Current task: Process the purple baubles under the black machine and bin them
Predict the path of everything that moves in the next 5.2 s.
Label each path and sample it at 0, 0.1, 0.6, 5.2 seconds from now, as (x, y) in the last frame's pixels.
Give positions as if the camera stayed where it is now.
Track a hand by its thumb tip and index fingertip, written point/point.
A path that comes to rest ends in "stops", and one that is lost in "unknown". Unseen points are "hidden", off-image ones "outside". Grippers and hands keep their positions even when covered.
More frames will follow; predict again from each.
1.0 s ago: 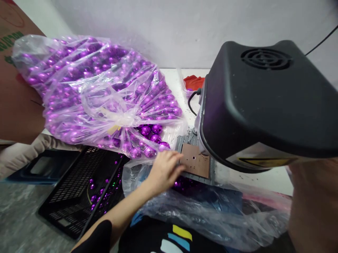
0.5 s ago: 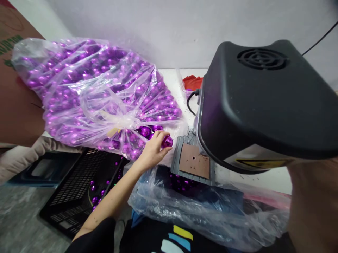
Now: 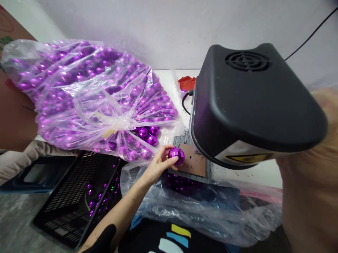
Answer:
shiny purple bauble: (154, 130) (154, 130) (154, 130) (181, 155)
left hand: (179, 159)/(177, 148) (179, 160)/(179, 149) (186, 157)/(185, 147) (185, 159)/(183, 146)

